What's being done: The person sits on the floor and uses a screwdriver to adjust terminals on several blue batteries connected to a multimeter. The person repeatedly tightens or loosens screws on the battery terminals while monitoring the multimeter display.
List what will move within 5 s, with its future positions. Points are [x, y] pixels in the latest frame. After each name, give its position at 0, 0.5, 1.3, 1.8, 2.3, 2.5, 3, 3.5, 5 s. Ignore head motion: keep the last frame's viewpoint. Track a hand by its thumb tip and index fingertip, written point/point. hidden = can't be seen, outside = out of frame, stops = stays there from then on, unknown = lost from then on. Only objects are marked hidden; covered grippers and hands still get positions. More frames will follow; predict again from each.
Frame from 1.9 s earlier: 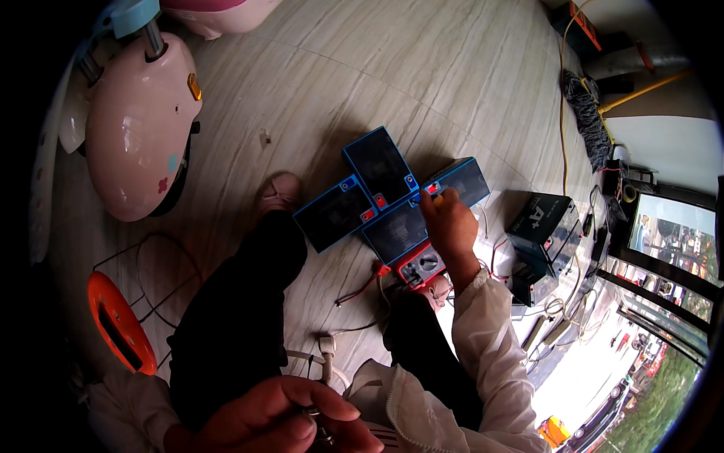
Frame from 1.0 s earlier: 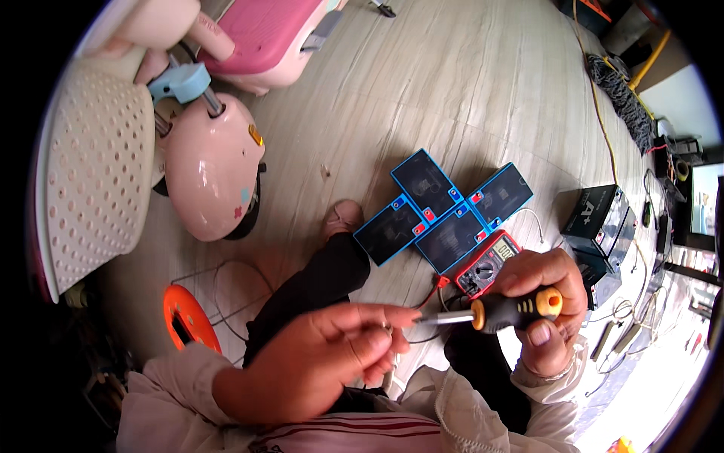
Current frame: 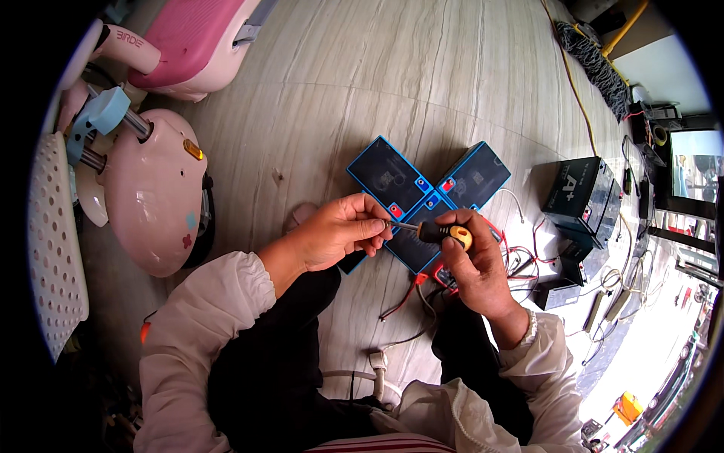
black and yellow screwdriver: [436, 232] [430, 231] [420, 223] [447, 185] [434, 184] [425, 185] [429, 181] stops
small metal terminal screw: [387, 222] [385, 220] [381, 209] [421, 179] [418, 182] stops
left hand: [379, 223]/[384, 218] [378, 219]/[382, 215] [378, 215]/[387, 207] [337, 193]/[348, 197] [333, 194]/[345, 196] [336, 188]/[346, 190] [332, 193]/[341, 192] [330, 196]/[339, 193] unknown
right hand: [445, 244]/[442, 225] [437, 249]/[437, 224] [439, 216]/[429, 219] [452, 186]/[459, 181] [438, 191]/[439, 179] [437, 189]/[429, 177] [420, 180]/[435, 168] [427, 177]/[438, 169] [426, 178]/[433, 164]

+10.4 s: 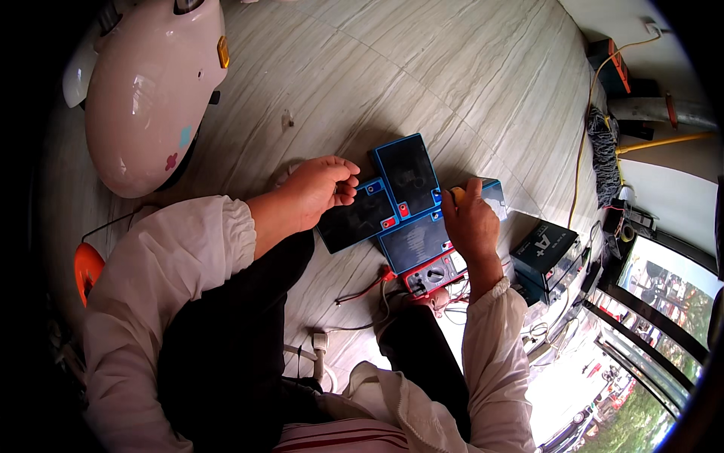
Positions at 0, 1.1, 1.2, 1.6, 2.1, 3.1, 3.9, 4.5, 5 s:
black and yellow screwdriver: [455, 194] [453, 196] [451, 194] [455, 195] [454, 188] [427, 203] [428, 203] [434, 212] [419, 213]
small metal terminal screw: hidden hidden hidden hidden [364, 179] [384, 186] [385, 191] [403, 208] [406, 210]
right hand: [445, 193]/[468, 192] [447, 193]/[464, 188] [448, 194]/[462, 190] [442, 193]/[464, 196] [451, 188]/[463, 189] [430, 210]/[438, 198] [428, 214]/[434, 196] [433, 220]/[438, 205] [425, 223]/[425, 209]

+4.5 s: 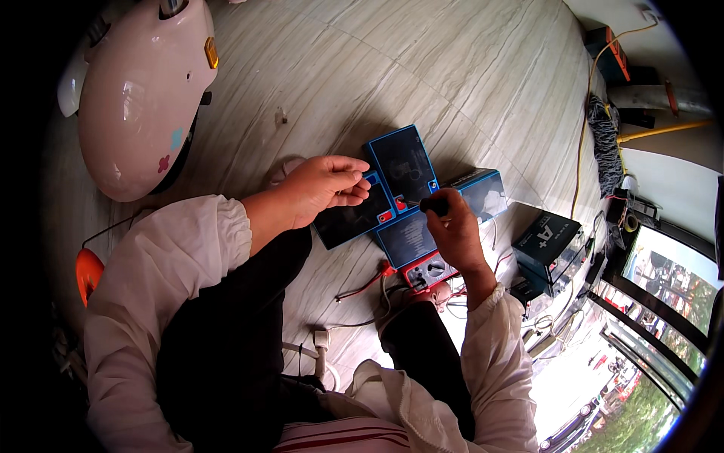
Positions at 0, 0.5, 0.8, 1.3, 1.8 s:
black and yellow screwdriver: [431, 205] [415, 206] [413, 205] [410, 203] hidden
left hand: [358, 173]/[367, 171] [358, 169]/[367, 170] [356, 168]/[367, 169] [386, 61]/[415, 69] unknown
right hand: [431, 213]/[435, 197] [422, 216]/[422, 202] [409, 214]/[412, 209] [404, 207]/[434, 204] [425, 192]/[449, 201]

